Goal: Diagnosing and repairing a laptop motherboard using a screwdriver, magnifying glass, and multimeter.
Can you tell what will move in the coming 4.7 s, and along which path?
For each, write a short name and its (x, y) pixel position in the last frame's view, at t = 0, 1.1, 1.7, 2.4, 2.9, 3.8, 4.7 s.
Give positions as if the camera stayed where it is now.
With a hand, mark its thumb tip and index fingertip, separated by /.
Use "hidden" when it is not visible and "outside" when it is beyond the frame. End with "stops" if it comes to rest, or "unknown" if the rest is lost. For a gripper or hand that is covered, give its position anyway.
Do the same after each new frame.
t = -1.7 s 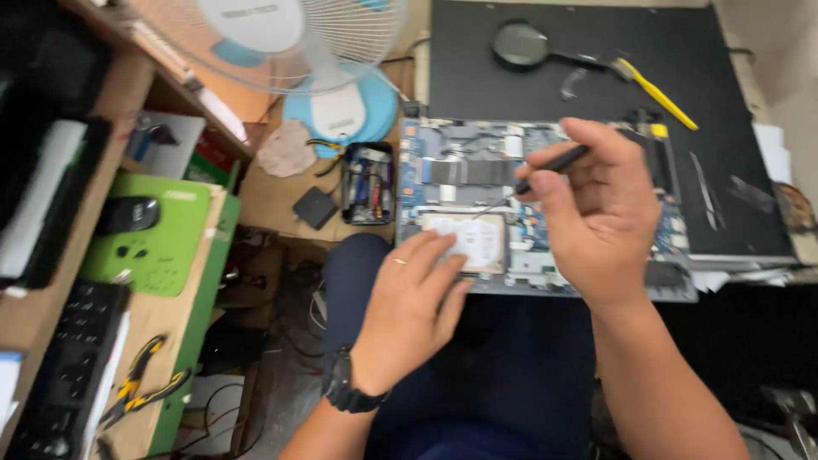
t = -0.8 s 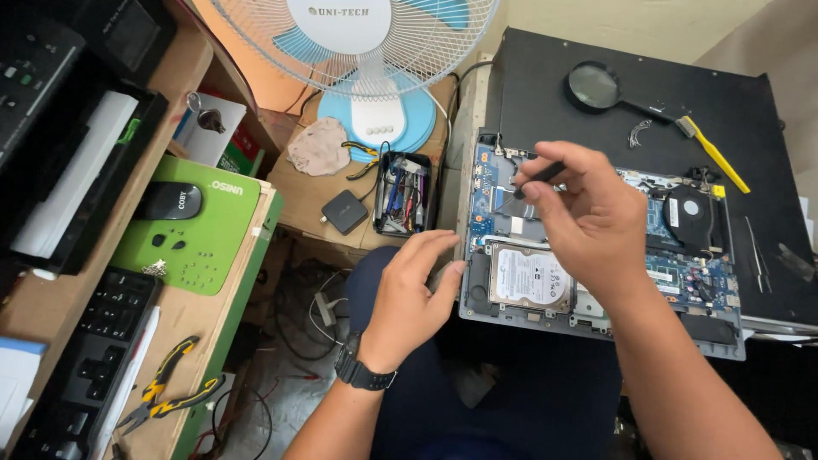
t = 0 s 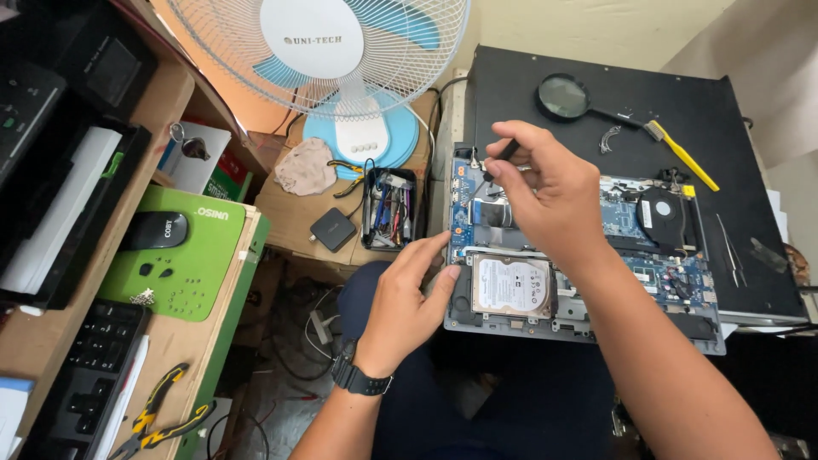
black precision screwdriver: (498, 161) (488, 160) (482, 160) (486, 162) (482, 162) (483, 169) (539, 137)
left hand: (453, 268)/(450, 232) (454, 269)/(450, 232) (469, 192)/(478, 186) (477, 187)/(478, 193) (480, 188)/(469, 186) (460, 197)/(467, 193) (484, 201)/(482, 186)
right hand: (497, 162)/(498, 129) (480, 163)/(484, 127) (468, 162)/(470, 138) (477, 156)/(477, 135) (481, 154)/(470, 125) (472, 185)/(473, 160) (514, 160)/(526, 129)

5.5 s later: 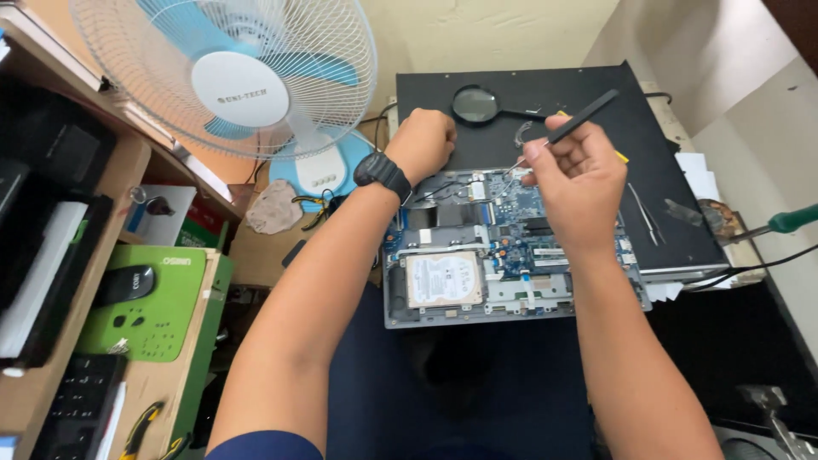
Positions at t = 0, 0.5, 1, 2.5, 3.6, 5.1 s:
black precision screwdriver: (565, 129) (576, 128) (526, 139) (415, 213) (445, 183) (434, 196)
small blue USB circuit board: (395, 226) (395, 226) hidden (390, 218) (390, 201) hidden
left hand: (449, 144)/(452, 142) (451, 145)/(451, 139) (431, 159)/(434, 152) (377, 229)/(381, 204) (405, 229)/(379, 206) (379, 225)/(370, 210)
right hand: (532, 146)/(547, 123) (540, 147)/(552, 124) (498, 164)/(505, 143) (415, 220)/(403, 203) (443, 189)/(430, 180) (435, 209)/(425, 196)

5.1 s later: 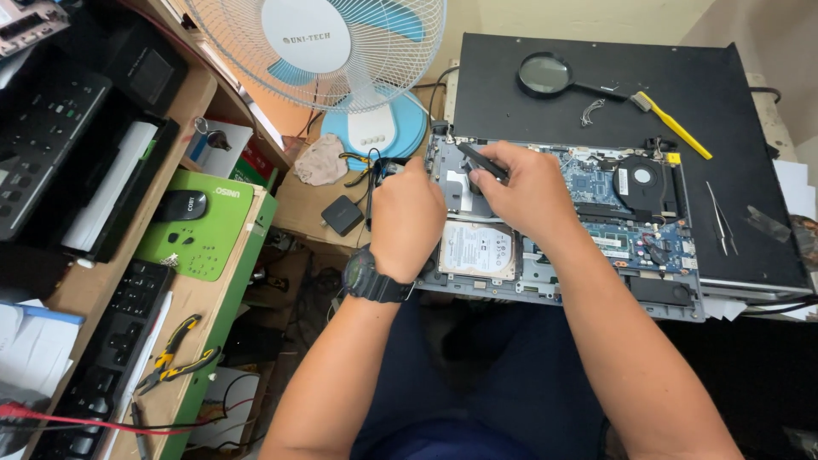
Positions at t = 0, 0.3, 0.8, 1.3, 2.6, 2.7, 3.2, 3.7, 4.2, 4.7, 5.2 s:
black precision screwdriver: (484, 162) (483, 164) (528, 151) (615, 208) (567, 191) (561, 188) (541, 191) (571, 198) (571, 203) (572, 206) (578, 203)
small blue USB circuit board: hidden (416, 155) (448, 190) (521, 235) (492, 231) (486, 229) (484, 232) (500, 228) (500, 235) stops
left hand: (423, 184)/(416, 169) (396, 175)/(403, 159) (418, 206)/(433, 187) (484, 256)/(503, 233) (459, 252)/(476, 232) (453, 248)/(471, 229) (466, 254)/(491, 236) (471, 249)/(485, 230) (470, 256)/(489, 239) (472, 259)/(488, 238) (478, 261)/(493, 242)
right hand: (483, 176)/(475, 161) (480, 178)/(474, 158) (493, 160)/(484, 144) (565, 208)/(561, 192) (522, 195)/(518, 181) (517, 193)/(514, 179) (502, 199)/(503, 169) (528, 201)/(529, 181) (526, 209)/(530, 186) (528, 210)/(532, 188) (540, 205)/(530, 199)

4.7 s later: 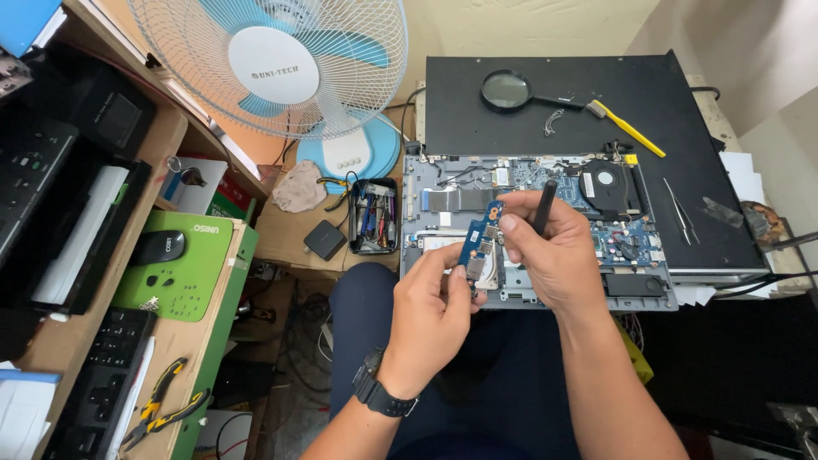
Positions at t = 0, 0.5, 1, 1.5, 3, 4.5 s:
black precision screwdriver: (543, 212) (548, 210) (546, 212) (544, 216) (536, 191) hidden
small blue USB circuit board: (478, 244) (481, 247) (483, 254) (482, 259) (431, 239) (440, 239)
left hand: (455, 272)/(467, 250) (460, 274)/(473, 254) (458, 279)/(472, 259) (457, 285)/(473, 265) (424, 257)/(425, 249) (445, 249)/(434, 217)
right hand: (503, 220)/(504, 198) (513, 214)/(503, 210) (513, 217)/(503, 215) (512, 221)/(503, 219) (552, 196)/(539, 188) (545, 101)/(548, 97)

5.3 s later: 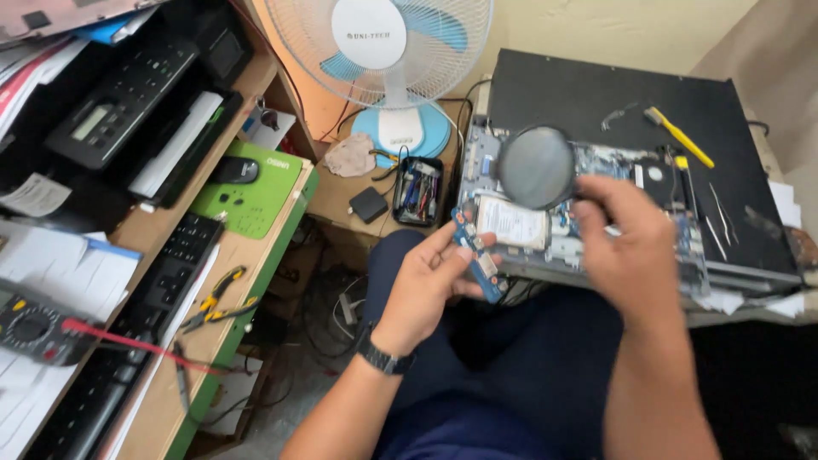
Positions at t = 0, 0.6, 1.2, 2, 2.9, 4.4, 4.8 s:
small blue USB circuit board: (476, 252) (492, 315) (495, 325) (473, 281) hidden hidden hidden
black magnifying glass: (539, 169) (523, 334) (556, 428) outside (490, 436) (488, 420) (487, 419)
left hand: (471, 249)/(471, 215) (480, 288)/(483, 250) (492, 323)/(491, 266) (505, 315)/(481, 266) (495, 311)/(477, 263) (500, 315)/(485, 277) (499, 312)/(485, 276)
right hand: (584, 201)/(575, 180) (572, 317)/(566, 288) (613, 380)/(607, 362) (603, 404)/(600, 380) (561, 387)/(552, 370) (552, 377)/(539, 365) (549, 373)/(537, 366)

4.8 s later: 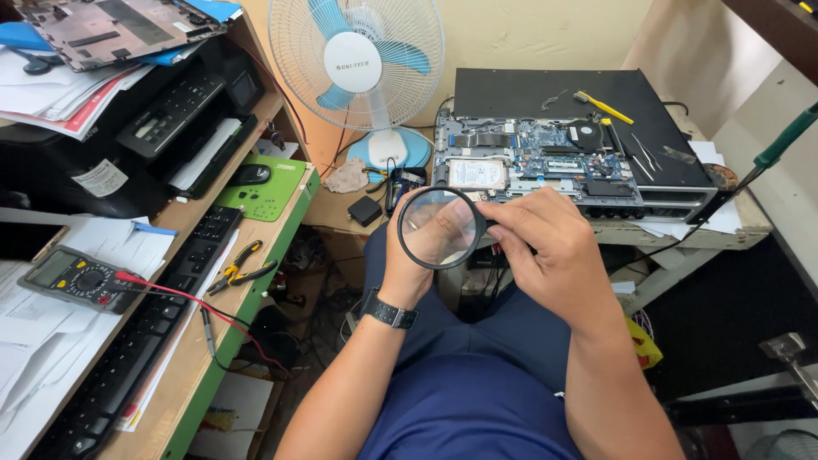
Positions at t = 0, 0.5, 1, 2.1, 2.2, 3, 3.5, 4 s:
small blue USB circuit board: hidden hidden hidden (451, 200) (445, 204) (468, 142) (486, 139) (483, 157)
black magnifying glass: (441, 227) (441, 228) (440, 229) (438, 222) (450, 205) (523, 77) (518, 91) (502, 64)
left hand: (459, 207)/(448, 192) (460, 209)/(446, 192) (461, 209)/(453, 199) (459, 209)/(451, 194) (461, 206)/(435, 183) (463, 150)/(446, 129) (477, 148)/(474, 133) (476, 169)/(467, 154)
right hand: (494, 224)/(479, 207) (496, 224)/(481, 210) (495, 224)/(480, 209) (493, 223)/(479, 202) (497, 212)/(482, 194) (552, 83)/(548, 81) (544, 96)/(541, 97) (517, 99)/(510, 90)

